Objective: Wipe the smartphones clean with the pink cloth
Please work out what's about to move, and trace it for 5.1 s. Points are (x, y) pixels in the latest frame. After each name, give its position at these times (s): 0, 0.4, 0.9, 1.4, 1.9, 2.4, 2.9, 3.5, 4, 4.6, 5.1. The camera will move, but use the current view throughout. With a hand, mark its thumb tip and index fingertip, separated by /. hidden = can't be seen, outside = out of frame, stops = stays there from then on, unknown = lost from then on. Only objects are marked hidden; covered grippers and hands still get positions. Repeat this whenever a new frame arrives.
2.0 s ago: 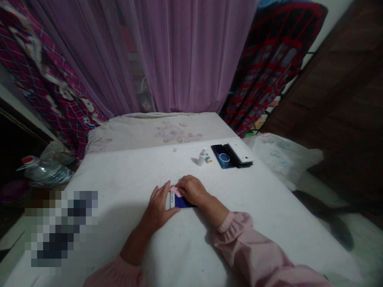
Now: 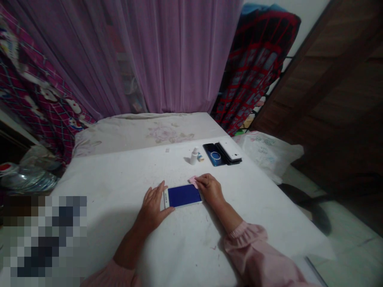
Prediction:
small pink cloth: (193, 182) (195, 188) (202, 199) (183, 202) (177, 204) (183, 201) (168, 201) (185, 192) (194, 193) (189, 181) (192, 184)
right hand: (198, 183)/(193, 180) (199, 189)/(195, 187) (208, 198)/(201, 194) (184, 200)/(183, 204) (179, 202)/(179, 204) (184, 198)/(183, 201) (165, 204)/(166, 204) (191, 189)/(186, 188) (198, 194)/(194, 191) (192, 180)/(190, 179) (195, 183)/(193, 184)

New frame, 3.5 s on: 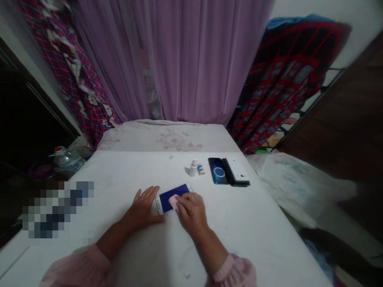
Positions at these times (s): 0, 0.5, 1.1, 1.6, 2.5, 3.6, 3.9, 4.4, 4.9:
white smartphone with blue screen: (175, 199) (170, 203) (171, 203) (172, 204) (169, 204) (176, 210) stops
small pink cloth: (174, 202) (185, 206) (184, 192) (187, 195) (156, 194) (177, 200) (193, 206) (157, 204) (181, 217)
left hand: (161, 216)/(160, 188) (157, 214)/(160, 190) (165, 212)/(165, 191) (165, 212)/(165, 190) (156, 211)/(156, 188) (159, 216)/(161, 195) (159, 218)/(161, 194) (158, 220)/(161, 197) (157, 222)/(161, 198)
right hand: (181, 201)/(176, 197) (188, 207)/(185, 203) (187, 191)/(186, 190) (189, 195)/(188, 195) (157, 192)/(155, 193) (179, 200)/(176, 198) (199, 205)/(192, 202) (158, 205)/(155, 205) (185, 219)/(180, 213)

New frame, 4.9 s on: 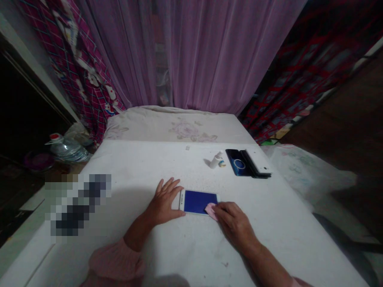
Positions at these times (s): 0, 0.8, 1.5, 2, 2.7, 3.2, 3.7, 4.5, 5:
small pink cloth: (211, 210) (215, 197) (188, 190) (184, 194) (187, 209) (189, 212) (221, 204) (217, 193) (187, 187)
right hand: (216, 213)/(209, 207) (221, 198)/(215, 194) (191, 188)/(186, 187) (186, 196)/(181, 193) (189, 212)/(183, 212) (193, 214)/(187, 215) (226, 207)/(220, 204) (221, 196)/(215, 192) (190, 188)/(186, 188)

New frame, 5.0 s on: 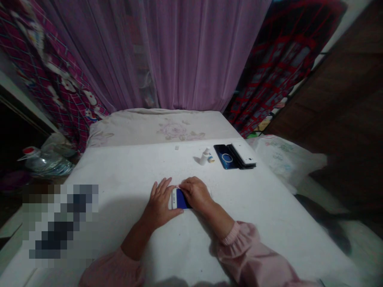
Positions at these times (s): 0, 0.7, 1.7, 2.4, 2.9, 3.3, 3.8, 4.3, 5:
small pink cloth: (178, 187) (185, 185) (211, 196) (211, 199) (200, 181) (176, 186) (172, 203) (211, 194) (204, 181)
right hand: (181, 187)/(177, 188) (187, 186)/(184, 187) (215, 204)/(209, 198) (216, 205)/(209, 200) (207, 184)/(201, 182) (176, 189)/(174, 187) (177, 207)/(170, 206) (219, 198)/(210, 194) (208, 182)/(203, 182)

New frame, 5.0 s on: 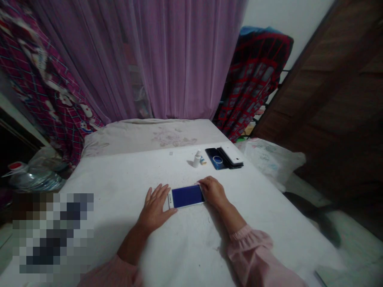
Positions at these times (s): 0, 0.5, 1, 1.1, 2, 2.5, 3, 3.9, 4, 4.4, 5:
small pink cloth: (198, 183) (172, 185) (189, 185) (180, 186) (204, 199) (197, 182) (177, 187) (171, 198) (172, 200) (205, 195) (195, 193)
right hand: (202, 183)/(197, 183) (171, 188)/(170, 190) (192, 185)/(188, 186) (184, 187)/(180, 188) (210, 200)/(204, 200) (202, 184)/(196, 183) (180, 187)/(176, 188) (176, 196)/(169, 198) (177, 202)/(169, 203) (210, 198)/(201, 196) (202, 197)/(193, 195)

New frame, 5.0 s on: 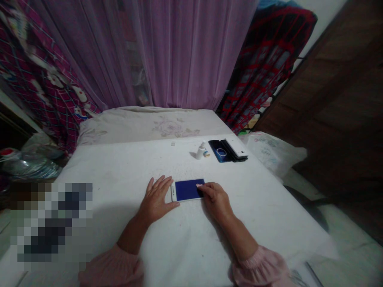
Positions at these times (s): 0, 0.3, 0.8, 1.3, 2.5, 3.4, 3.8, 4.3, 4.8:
small pink cloth: (198, 186) (193, 178) (200, 180) (177, 185) (178, 182) (203, 178) (176, 184) (203, 189) (212, 180)
left hand: (177, 202)/(174, 181) (176, 201)/(175, 181) (177, 201)/(174, 181) (176, 201)/(174, 182) (177, 201)/(174, 182) (177, 201)/(175, 182) (177, 201)/(175, 181) (177, 201)/(175, 181) (180, 195)/(178, 189)
right hand: (205, 190)/(195, 187) (197, 181)/(191, 179) (204, 184)/(197, 181) (180, 188)/(175, 186) (180, 185)/(176, 183) (207, 181)/(201, 179) (177, 186)/(173, 185) (209, 194)/(201, 189) (216, 185)/(209, 179)

